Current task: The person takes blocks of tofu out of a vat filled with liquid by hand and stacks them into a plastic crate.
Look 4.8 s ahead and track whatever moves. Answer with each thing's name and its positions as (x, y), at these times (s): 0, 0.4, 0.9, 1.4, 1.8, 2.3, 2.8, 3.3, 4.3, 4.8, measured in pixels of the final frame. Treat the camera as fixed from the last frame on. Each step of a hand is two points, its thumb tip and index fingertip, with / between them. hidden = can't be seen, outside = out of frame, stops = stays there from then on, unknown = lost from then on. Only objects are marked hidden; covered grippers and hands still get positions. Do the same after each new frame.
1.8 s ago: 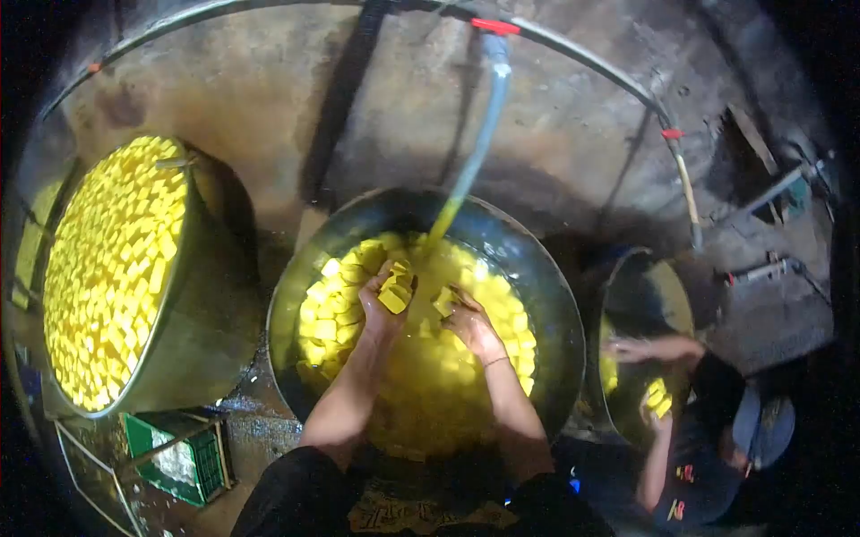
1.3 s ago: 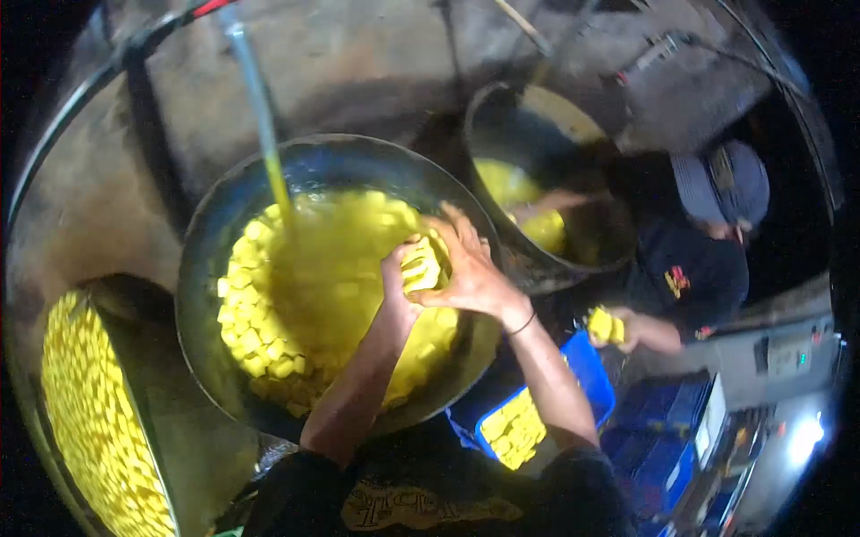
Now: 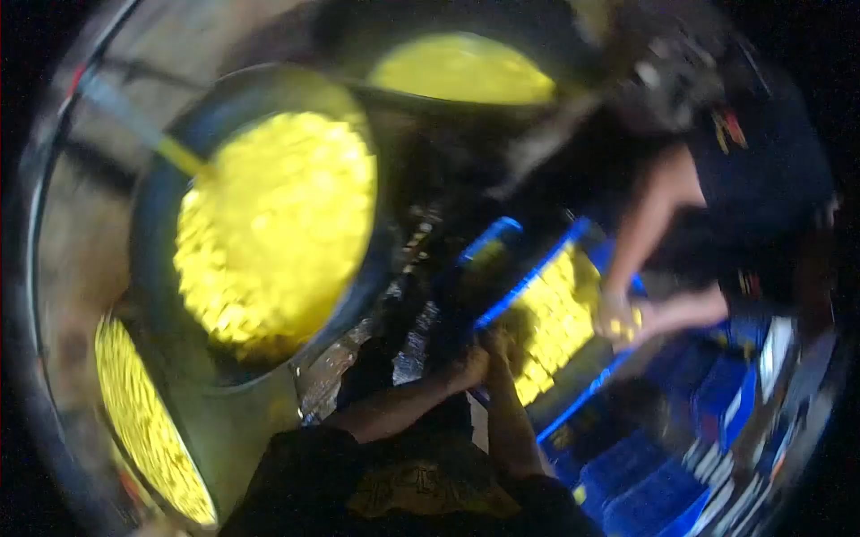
handful of yellow tofu blocks: hidden hidden hidden hidden (228, 213) (231, 204) (221, 205) (213, 210) (533, 313) hidden
left hand: (485, 363)/(485, 345) (301, 273)/(301, 251) (282, 293)/(288, 271) (273, 233)/(278, 230) (215, 207)/(227, 196) (227, 196)/(236, 186) (209, 202)/(211, 192) (202, 202)/(205, 194) (410, 250)/(382, 182) (406, 246)/(363, 180)
right hand: (479, 325)/(483, 318) (474, 263)/(476, 245) (311, 219)/(314, 205) (235, 159)/(253, 148) (229, 159)/(239, 150) (217, 201)/(220, 187) (241, 147)/(238, 130) (190, 202)/(190, 190) (548, 304)/(544, 302) (498, 319)/(502, 310)

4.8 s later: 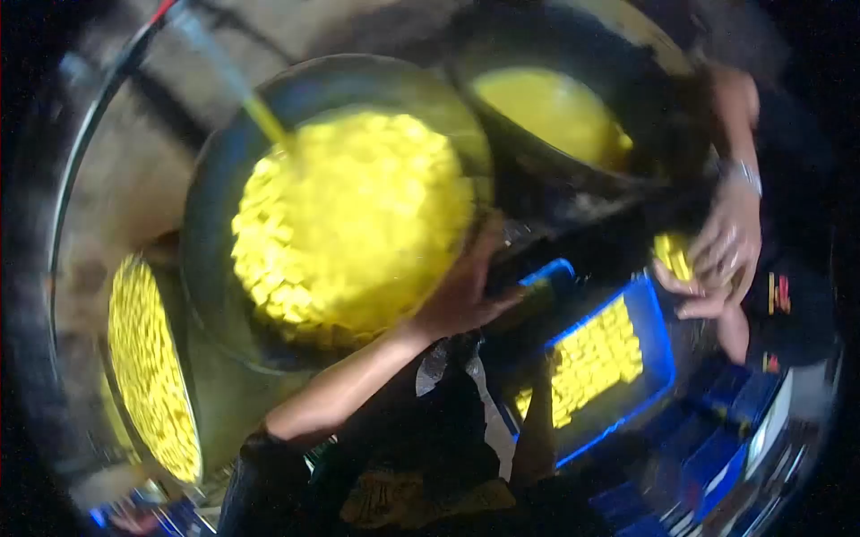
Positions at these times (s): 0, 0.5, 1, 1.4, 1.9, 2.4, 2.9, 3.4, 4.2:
handful of yellow tofu blocks: hidden hidden hidden hidden (307, 168) (314, 178) (407, 166) hidden hidden
left hand: (517, 286)/(492, 215) (362, 291)/(359, 283) (338, 254)/(343, 240) (354, 177)/(350, 163) (299, 177)/(308, 165) (299, 170)/(304, 159) (322, 164)/(331, 151) (352, 223)/(352, 209) (348, 202)/(357, 188)
right hand: (533, 352)/(538, 344) (360, 232)/(351, 204) (372, 227)/(364, 223) (318, 131)/(325, 116) (310, 134)/(317, 127) (317, 182)/(320, 161) (401, 185)/(402, 143) (443, 206)/(448, 181) (343, 153)/(352, 147)

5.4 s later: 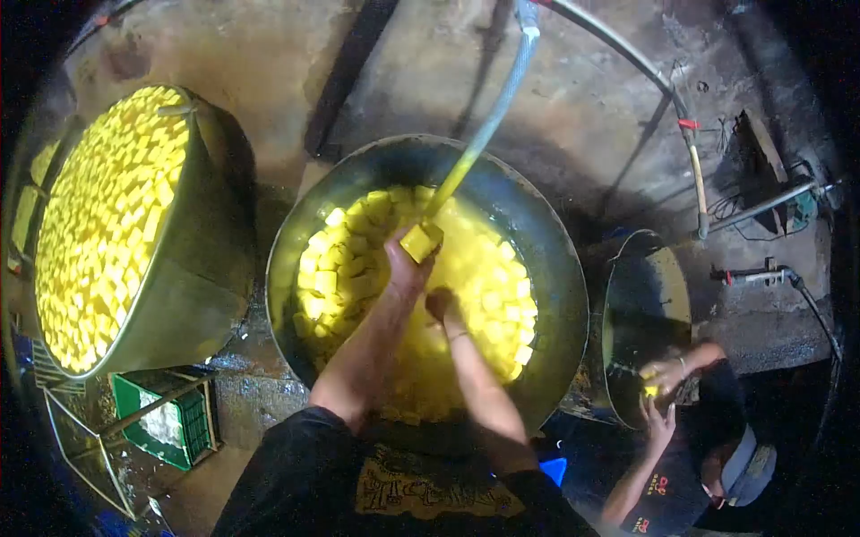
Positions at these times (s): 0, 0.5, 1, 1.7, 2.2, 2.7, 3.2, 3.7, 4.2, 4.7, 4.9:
handful of yellow tofu blocks: (421, 242) (446, 267) (600, 493) hidden hidden hidden hidden hidden hidden hidden hidden
handful of yellow tofu blocks: hidden hidden hidden hidden hidden hidden hidden (449, 271) (457, 279) (435, 268) (464, 292)
left hand: (405, 226)/(420, 220) (442, 246)/(457, 244) (612, 451)/(612, 464) (565, 488)/(552, 475) (419, 376)/(437, 364) (411, 354)/(412, 345) (437, 302)/(428, 291) (431, 259)/(443, 260) (446, 267)/(461, 263) (425, 249)/(438, 247) (459, 268)/(473, 270)
right hand: (420, 294)/(429, 291) (470, 324)/(475, 300) (589, 502)/(604, 475) (453, 494)/(461, 497) (533, 443)/(547, 427) (457, 356)/(460, 356) (450, 261)/(457, 253) (463, 285)/(463, 268) (456, 279)/(463, 267) (455, 324)/(455, 309) (481, 325)/(490, 310)

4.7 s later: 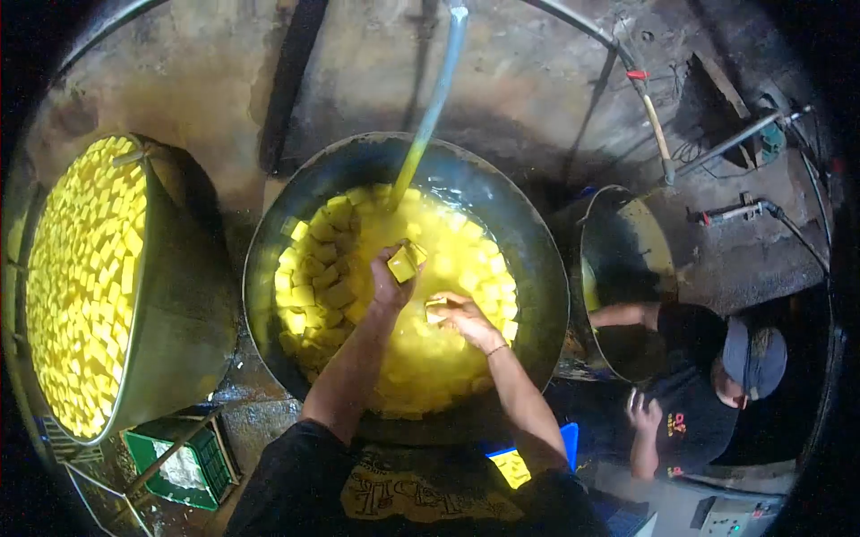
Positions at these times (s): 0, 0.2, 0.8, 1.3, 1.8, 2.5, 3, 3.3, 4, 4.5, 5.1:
handful of yellow tofu blocks: (404, 262) (437, 280) (594, 468) (494, 490) hidden hidden hidden hidden hidden hidden hidden
handful of yellow tofu blocks: hidden hidden hidden hidden hidden hidden hidden (419, 260) (398, 264) (384, 254) (581, 367)
left hand: (391, 246)/(404, 241) (427, 258)/(441, 257) (612, 419)/(601, 414) (576, 378)/(565, 359) (419, 349)/(417, 327) (395, 312)/(393, 293) (397, 268)/(398, 260) (405, 249)/(414, 246) (381, 252)/(398, 244) (370, 240)/(385, 236) (575, 330)/(590, 343)
right hand: (434, 313)/(432, 299) (456, 310)/(463, 294) (594, 474)/(594, 455) (495, 471)/(504, 484) (568, 407)/(575, 396) (450, 312)/(447, 299) (429, 255)/(425, 244) (434, 264)/(431, 250) (408, 236)/(409, 223) (425, 241)/(418, 232) (568, 382)/(574, 354)

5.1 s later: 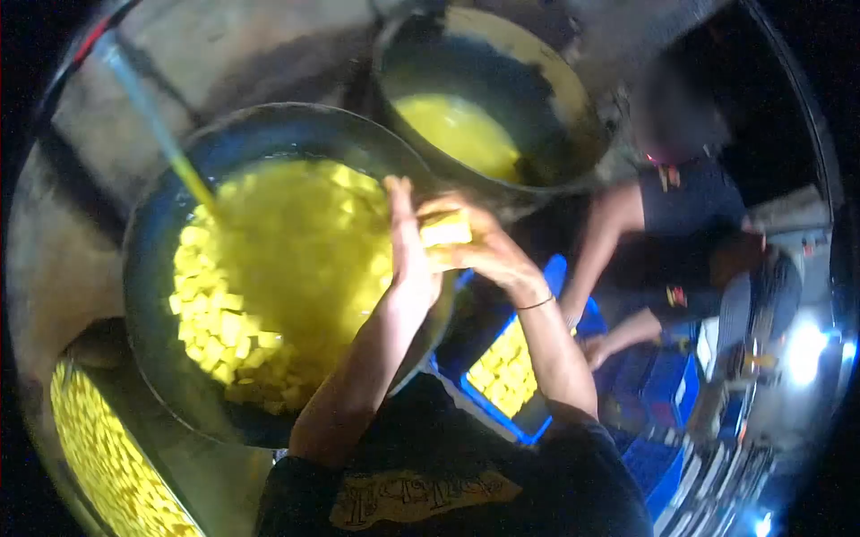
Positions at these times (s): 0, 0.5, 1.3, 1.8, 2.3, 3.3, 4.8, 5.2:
handful of yellow tofu blocks: (445, 231) (536, 320) hidden hidden hidden hidden hidden hidden
handful of yellow tofu blocks: hidden hidden hidden hidden hidden (260, 245) (440, 256) (581, 380)
left hand: (388, 198)/(439, 193) (490, 285)/(475, 235) (494, 284)/(450, 236) (286, 335)/(281, 309) (301, 269)/(286, 260) (247, 246)/(256, 234) (377, 199)/(430, 207) (522, 355)/(518, 351)
right hand: (437, 263)/(424, 221) (539, 313)/(535, 307) (492, 339)/(496, 326) (311, 289)/(308, 260) (292, 236)/(296, 230) (259, 257)/(258, 243) (439, 282)/(416, 239) (599, 382)/(583, 367)

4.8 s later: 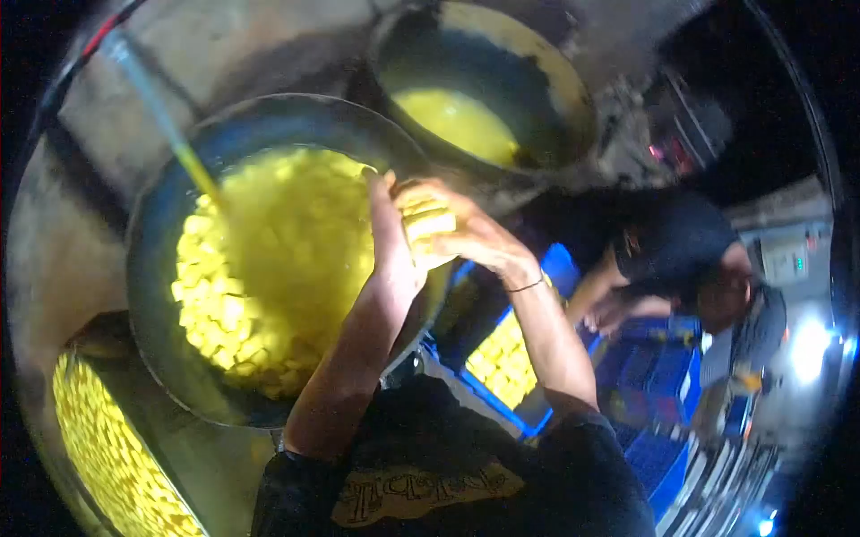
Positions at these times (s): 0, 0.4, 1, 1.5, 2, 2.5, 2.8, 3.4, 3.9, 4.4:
large dark blue vat: (289, 262) (289, 262) (289, 262) (289, 262) (289, 262) (275, 248) (284, 267) (281, 262) (289, 288) (289, 280)
handful of yellow tofu blocks: (429, 228) (580, 367) (563, 353) (514, 309) hidden hidden hidden hidden hidden hidden
left hand: (368, 176)/(420, 184) (521, 344)/(517, 340) (527, 334)/(524, 324) (515, 346)/(514, 335) (507, 370)/(500, 351) (299, 293)/(290, 284) (348, 395)/(338, 400) (308, 303)/(299, 316) (356, 390)/(347, 395) (345, 387)/(340, 390)
right hand: (425, 251)/(404, 212) (599, 369)/(583, 354) (574, 350)/(562, 342) (502, 312)/(505, 312) (502, 315)/(520, 309) (400, 316)/(405, 269) (374, 378)/(366, 368) (413, 383)/(402, 359) (383, 384)/(387, 376) (396, 396)/(398, 386)

